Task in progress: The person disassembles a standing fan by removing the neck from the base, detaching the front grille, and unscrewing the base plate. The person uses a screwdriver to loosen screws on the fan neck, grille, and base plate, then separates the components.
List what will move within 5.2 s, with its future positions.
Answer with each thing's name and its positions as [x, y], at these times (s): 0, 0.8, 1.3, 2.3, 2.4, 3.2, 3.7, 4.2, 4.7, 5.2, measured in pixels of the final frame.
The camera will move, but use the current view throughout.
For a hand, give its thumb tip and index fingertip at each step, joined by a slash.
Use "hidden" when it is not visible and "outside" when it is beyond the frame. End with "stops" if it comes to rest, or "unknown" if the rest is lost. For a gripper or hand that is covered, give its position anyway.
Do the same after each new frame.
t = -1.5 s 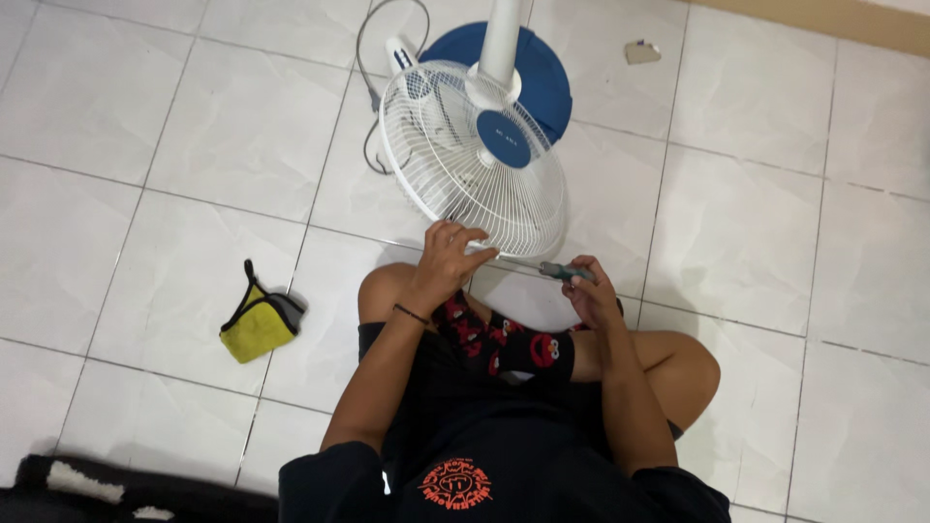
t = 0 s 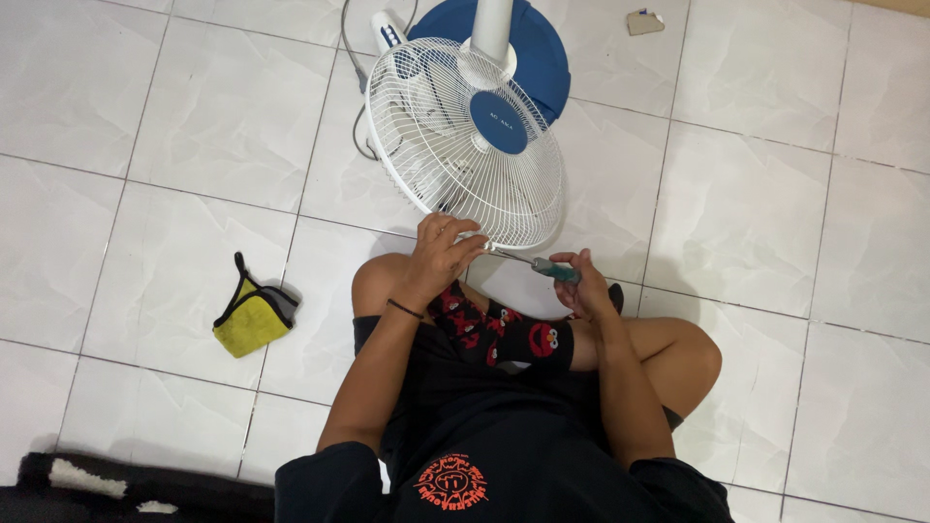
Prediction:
right hand: [587, 249]/[553, 261] [572, 258]/[563, 252] [566, 256]/[547, 261] [576, 263]/[557, 256] [571, 257]/[543, 266] [570, 259]/[552, 262] [572, 266]/[556, 258] [554, 278]/[564, 257] [560, 267]/[560, 259] [561, 260]/[551, 261]

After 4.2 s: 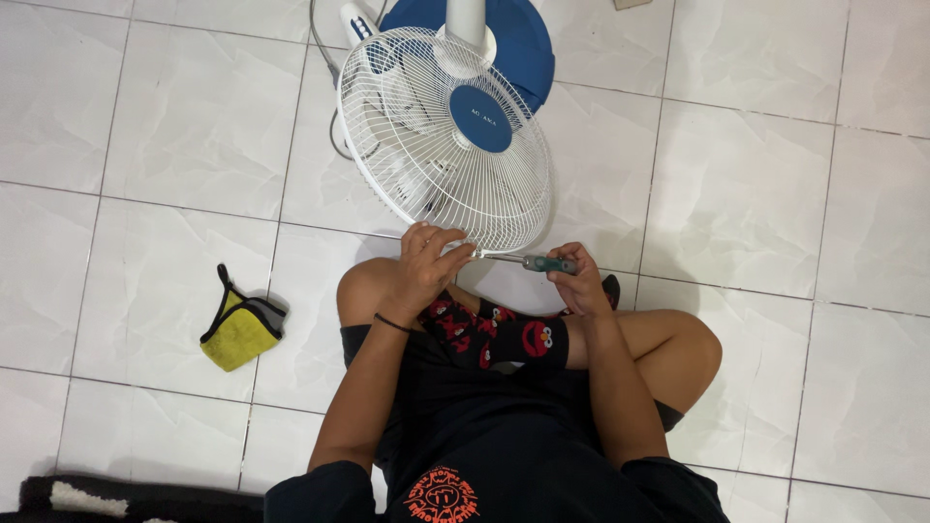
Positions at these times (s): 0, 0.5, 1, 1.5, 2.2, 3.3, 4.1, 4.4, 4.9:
green-handled screwdriver: [530, 261] [528, 263] [528, 264] [526, 264] [532, 264] [605, 250] [764, 258] [751, 231] [737, 219]
white plastic rim ring: [443, 142] [445, 141] [445, 141] [444, 140] [448, 141] [500, 102] [679, 140] [663, 142] [682, 164]
white front grille with blue cap: [459, 135] [461, 135] [460, 133] [459, 132] [463, 136] [487, 146] stops
left hand: [469, 260]/[472, 247] [472, 258]/[475, 246] [473, 256]/[474, 244] [472, 257]/[475, 245] [474, 253]/[481, 244] [563, 199]/[583, 181] [647, 246]/[668, 243] [630, 243]/[638, 240] [613, 254]/[624, 246]
right hand: [552, 274]/[561, 252] [557, 262]/[557, 253] [559, 254]/[549, 255] [572, 251]/[547, 256] [574, 252]/[553, 255] [627, 250]/[616, 258] [773, 285]/[747, 276] [747, 254]/[751, 255] [719, 230]/[730, 230]

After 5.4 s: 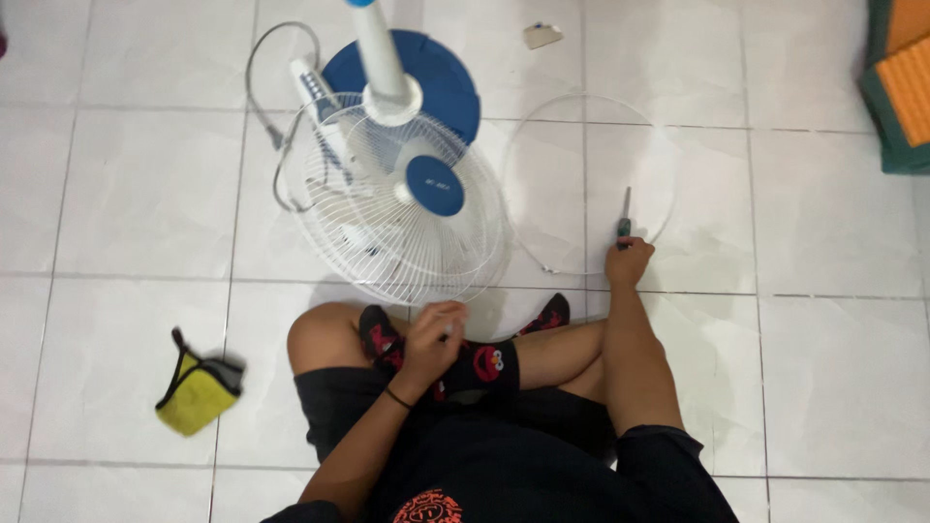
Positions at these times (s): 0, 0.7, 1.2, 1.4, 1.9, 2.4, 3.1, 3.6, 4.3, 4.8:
white front grille with blue cap: [416, 190] [416, 190] [422, 200] [429, 195] [515, 156] [594, 161] [582, 177] [575, 182] stops
fan head with blades and rear grille: [382, 195] [392, 197] [393, 198] [392, 196] [391, 202] [383, 204] [381, 203] [381, 201] [313, 192] [310, 196]
left hand: [461, 318]/[462, 309] [395, 281]/[346, 261] [388, 281]/[343, 255] [385, 280]/[341, 253] [370, 283]/[330, 258] [377, 289]/[334, 263] [386, 295]/[349, 268] [381, 299]/[346, 267] [248, 265]/[231, 242] [265, 281]/[237, 257]
right hand: [615, 243]/[622, 237] [479, 315]/[493, 252] [476, 295]/[477, 249] [489, 285]/[484, 246] [562, 246]/[571, 216] [617, 250]/[623, 238] [603, 249]/[602, 245] [587, 252]/[579, 246] [576, 258]/[572, 258] [577, 255]/[573, 256]

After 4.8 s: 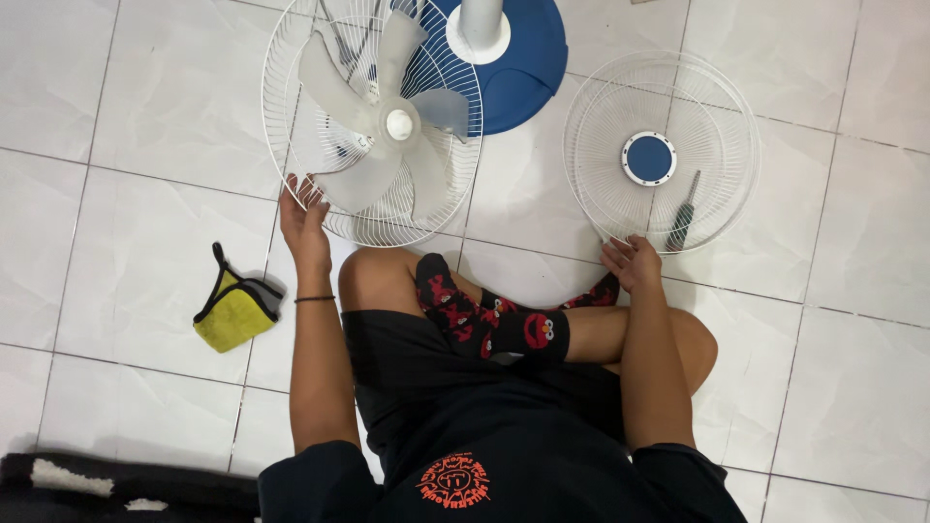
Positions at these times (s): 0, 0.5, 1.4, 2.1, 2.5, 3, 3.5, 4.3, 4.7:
fan head with blades and rear grille: [382, 123] [374, 122] [374, 122] [374, 122] [378, 115] [303, 128] [296, 159] [322, 138] [322, 138]
blue fan base with white pole: [478, 33] [478, 33] [478, 33] [478, 33] [478, 33] [461, 6] [503, 9] [544, 201] [557, 188]
left hand: [320, 206]/[294, 176] [332, 232]/[301, 211] [225, 326]/[197, 314] [376, 205]/[342, 198] [333, 188]/[312, 173] [247, 214]/[235, 201] [249, 247]/[203, 238] [554, 205]/[538, 143] [539, 202]/[527, 198]
right hand: [633, 235]/[626, 236] [622, 236]/[607, 246] [486, 228]/[487, 221] [599, 200]/[599, 191] [522, 76]/[541, 55] outside outside [503, 197]/[546, 152] [497, 205]/[524, 175]

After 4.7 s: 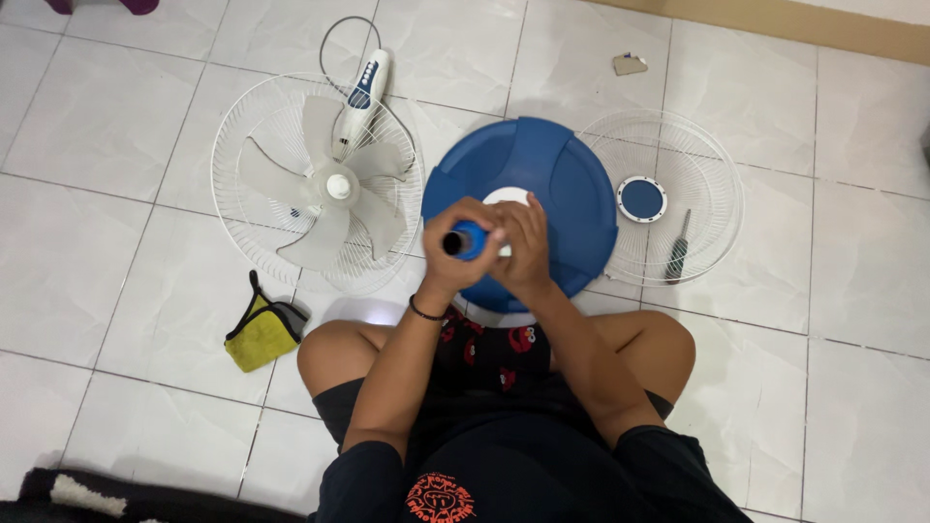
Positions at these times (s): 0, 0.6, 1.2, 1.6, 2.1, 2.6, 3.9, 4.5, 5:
green-handled screwdriver: [680, 245] [680, 245] [680, 245] [680, 245] [680, 245] [680, 245] [679, 251] [565, 244] [530, 239]
white front grille with blue cap: [650, 198] [650, 198] [650, 198] [650, 198] [650, 198] [642, 190] [643, 170] stops
blue fan base with white pole: [513, 214] [530, 209] [610, 161] [574, 182] [537, 185] [521, 201] [507, 210] stops
left hand: [501, 228]/[489, 223] [323, 206]/[326, 200] [544, 240]/[537, 201] [478, 222]/[477, 206] [442, 230]/[441, 215] [436, 241]/[436, 231] [438, 246]/[435, 233] [460, 203]/[457, 191] [458, 208]/[456, 204]
right hand: [472, 236]/[490, 207] [576, 267]/[585, 257] [527, 265]/[530, 244] [530, 286]/[536, 259] [666, 263]/[692, 258] [652, 260]/[679, 260] [668, 255]/[685, 258] [569, 271]/[573, 251] [537, 260]/[541, 243]

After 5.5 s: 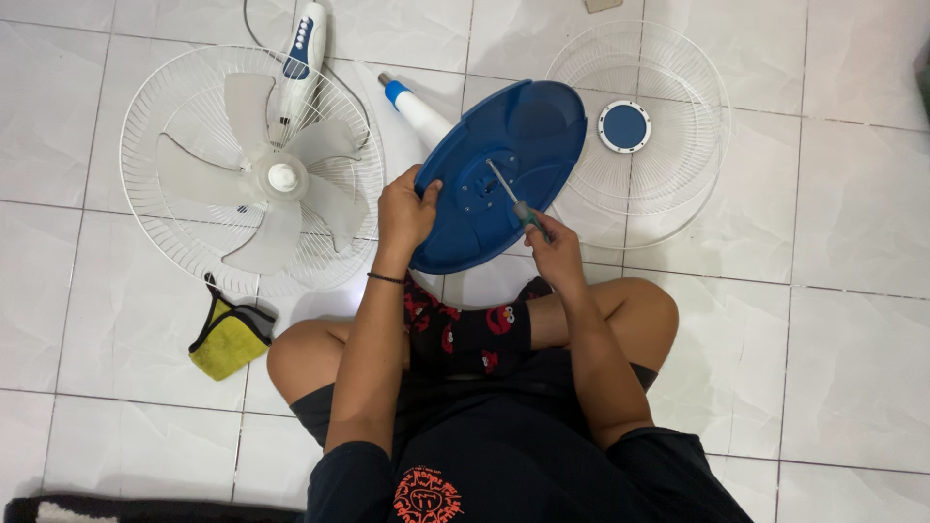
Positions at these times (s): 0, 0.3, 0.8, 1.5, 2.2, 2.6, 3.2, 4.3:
left hand: [437, 182]/[437, 179] [439, 181]/[437, 177] [434, 195]/[444, 167] [432, 198]/[442, 168] stops
right hand: [528, 225]/[527, 211] [531, 224]/[520, 222] [537, 213]/[518, 220] [526, 225]/[523, 201] [528, 218]/[530, 203] [545, 208]/[548, 195] [530, 224]/[539, 207] [546, 212]/[554, 201]

